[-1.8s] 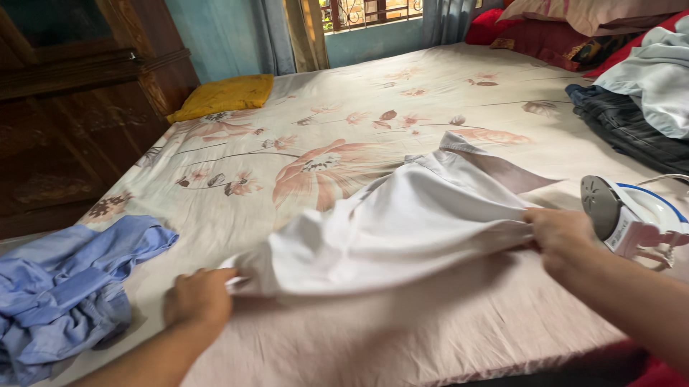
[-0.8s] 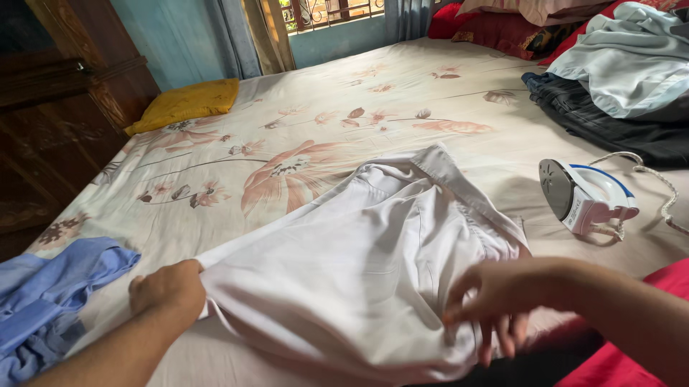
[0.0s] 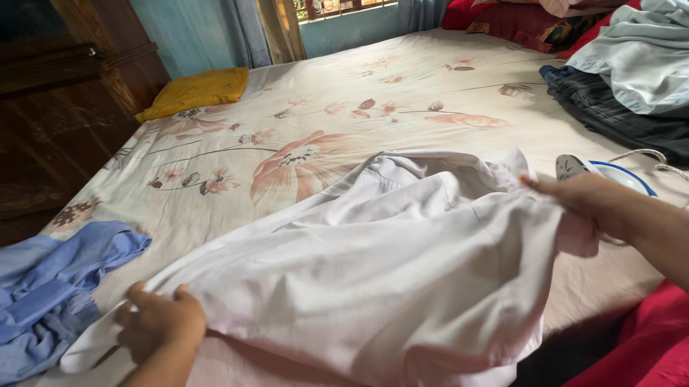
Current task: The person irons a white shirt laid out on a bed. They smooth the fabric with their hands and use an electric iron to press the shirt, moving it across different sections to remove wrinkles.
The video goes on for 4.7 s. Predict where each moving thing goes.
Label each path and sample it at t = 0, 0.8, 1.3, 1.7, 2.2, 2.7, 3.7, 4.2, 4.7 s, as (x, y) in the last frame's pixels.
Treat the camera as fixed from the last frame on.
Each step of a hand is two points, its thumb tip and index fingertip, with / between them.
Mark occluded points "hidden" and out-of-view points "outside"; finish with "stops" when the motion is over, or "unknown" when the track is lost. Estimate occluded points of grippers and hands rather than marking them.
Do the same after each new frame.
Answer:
white short-sleeved shirt: (371, 263) (392, 245) (343, 216) (346, 213) (337, 226) (345, 227) (364, 204) (375, 226) (372, 280)
left hand: (188, 285)/(141, 289) (138, 224)/(148, 229) (266, 265)/(250, 266) (242, 223)/(226, 227) (213, 269)/(198, 285) (302, 294)/(306, 269) (200, 231)/(207, 211) (183, 287)/(192, 283) (234, 357)/(245, 355)
right hand: (536, 188)/(544, 212) (528, 92)/(514, 110) (457, 225)/(474, 234) (496, 156)/(485, 169) (450, 204)/(448, 195) (397, 261)/(388, 257) (472, 144)/(465, 132) (559, 192)/(539, 195) (525, 263)/(512, 258)

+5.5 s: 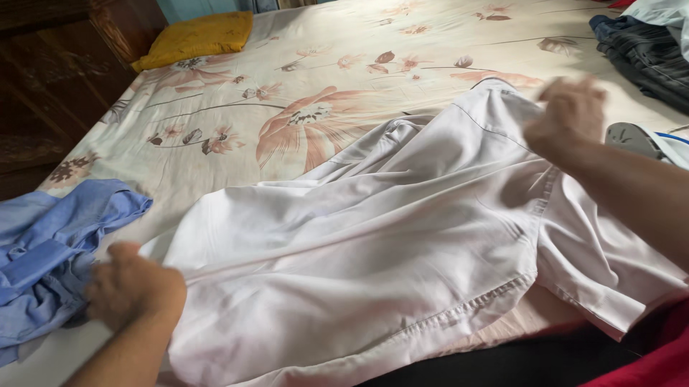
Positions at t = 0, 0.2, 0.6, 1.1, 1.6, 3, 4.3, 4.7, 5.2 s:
white short-sleeved shirt: (382, 236) (384, 241) (382, 239) (383, 216) (373, 219) (370, 219) (378, 232) (385, 237) (393, 212)
left hand: (156, 272)/(129, 247) (196, 226)/(177, 185) (224, 210)/(212, 195) (201, 205)/(158, 211) (174, 233)/(132, 254) (177, 210)/(147, 212) outside/(343, 384) outside (138, 289)/(167, 220)
right hand: (543, 124)/(547, 101) (430, 133)/(423, 100) (388, 149)/(388, 132) (457, 115)/(472, 94) (513, 131)/(531, 107) (435, 130)/(439, 111) (510, 299)/(505, 287) (533, 304)/(533, 291) (565, 197)/(556, 194)

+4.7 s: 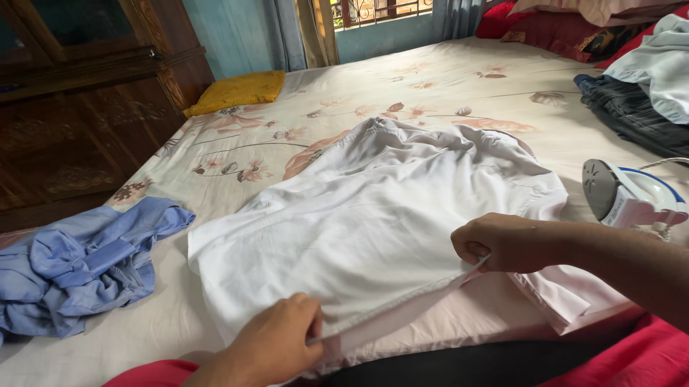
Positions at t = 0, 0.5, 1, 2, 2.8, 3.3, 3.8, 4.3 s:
white short-sleeved shirt: (377, 226) (380, 197) (364, 222) (368, 237) (371, 234) (366, 243) (386, 242) (369, 235)
left hand: (322, 346)/(310, 327) (207, 230)/(229, 188) (267, 360)/(303, 311) (290, 327)/(238, 274) (336, 284)/(306, 247) (267, 312)/(198, 289) (201, 283)/(149, 296) (201, 269)/(169, 264)
right hand: (483, 270)/(481, 258) (504, 192)/(497, 189) (535, 216)/(537, 208) (478, 230)/(480, 206) (418, 237)/(413, 214) (484, 228)/(496, 202) (443, 321)/(440, 313) (364, 343)/(339, 326)

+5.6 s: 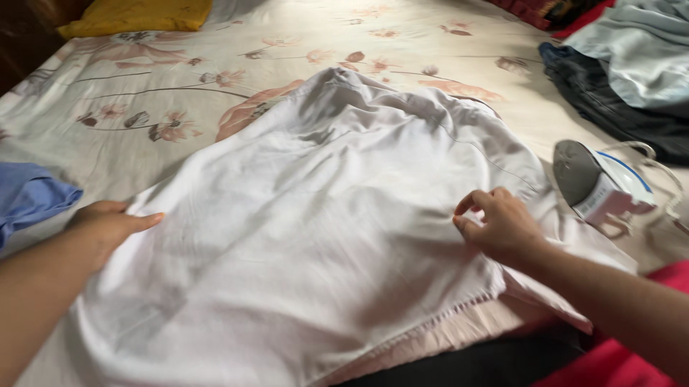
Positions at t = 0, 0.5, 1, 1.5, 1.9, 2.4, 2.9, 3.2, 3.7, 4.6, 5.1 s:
white short-sleeved shirt: (328, 220) (317, 205) (317, 195) (336, 200) (344, 206) (346, 205) (343, 204) (332, 211) (353, 189) (354, 216) (385, 194)
left hand: (161, 220)/(147, 216) (194, 182)/(165, 167) (167, 145)/(139, 133) (140, 233)/(109, 243) (115, 253)/(87, 265) (191, 207)/(181, 203) (195, 207)/(188, 194) (259, 185)/(260, 165) (287, 173)/(270, 153) (228, 371)/(237, 331) (114, 267)/(109, 241)
right hand: (455, 223)/(460, 215) (335, 220)/(328, 197) (324, 218)/(317, 195) (462, 146)/(465, 132) (504, 153)/(500, 139) (394, 118)/(379, 112) (359, 115)/(355, 112) (400, 154)/(398, 141) (419, 158)/(431, 146) (471, 264)/(455, 256) (496, 236)/(485, 229)

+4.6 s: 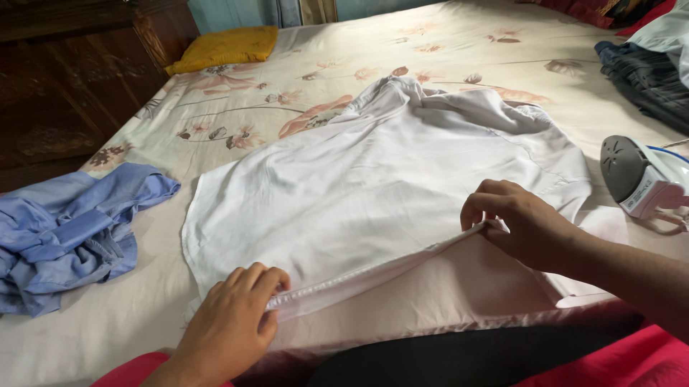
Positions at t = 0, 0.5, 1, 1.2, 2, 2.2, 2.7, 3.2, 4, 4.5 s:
white short-sleeved shirt: (377, 193) (403, 171) (393, 202) (383, 207) (360, 192) (360, 195) (318, 220) (360, 216) (380, 217) (396, 208)
left hand: (276, 315)/(283, 283) (202, 221)/(200, 201) (219, 293)/(205, 285) (211, 289)/(194, 285) (151, 205)/(200, 206) (162, 235)/(154, 236) (198, 256)/(218, 289) (229, 340)/(215, 339) (233, 309)/(197, 301) (280, 269)/(253, 267)
right hand: (483, 236)/(467, 228) (503, 208)/(493, 201) (424, 283)/(425, 254) (288, 312)/(281, 293) (269, 285)/(244, 282) (262, 298)/(237, 292) (249, 307)/(235, 305) (467, 279)/(466, 240) (548, 247)/(543, 225) (501, 214)/(499, 208)

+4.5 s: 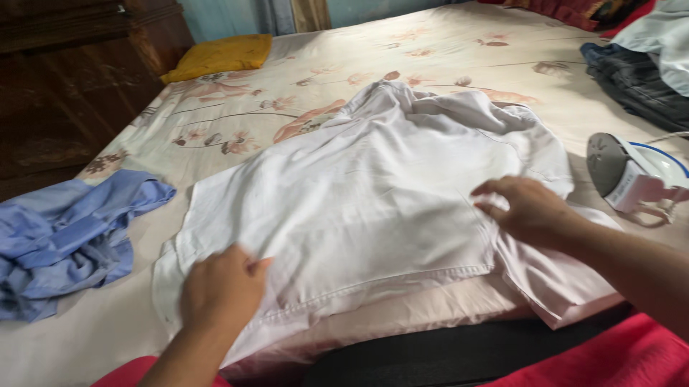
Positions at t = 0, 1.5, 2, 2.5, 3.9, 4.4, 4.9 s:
white and blue electric iron: (630, 174) (585, 163) (562, 136) (435, 201) (482, 230) (463, 199) (495, 199)
left hand: (271, 270)/(245, 269) (374, 272)/(348, 233) (377, 272)/(348, 232) (373, 273)/(346, 231) (413, 303)/(405, 242) stops
right hand: (481, 211)/(480, 206) (592, 159)/(601, 162) (554, 121)/(567, 138) (435, 188)/(449, 176) (474, 216)/(494, 207) (465, 182)/(482, 175) (496, 184)/(515, 169)

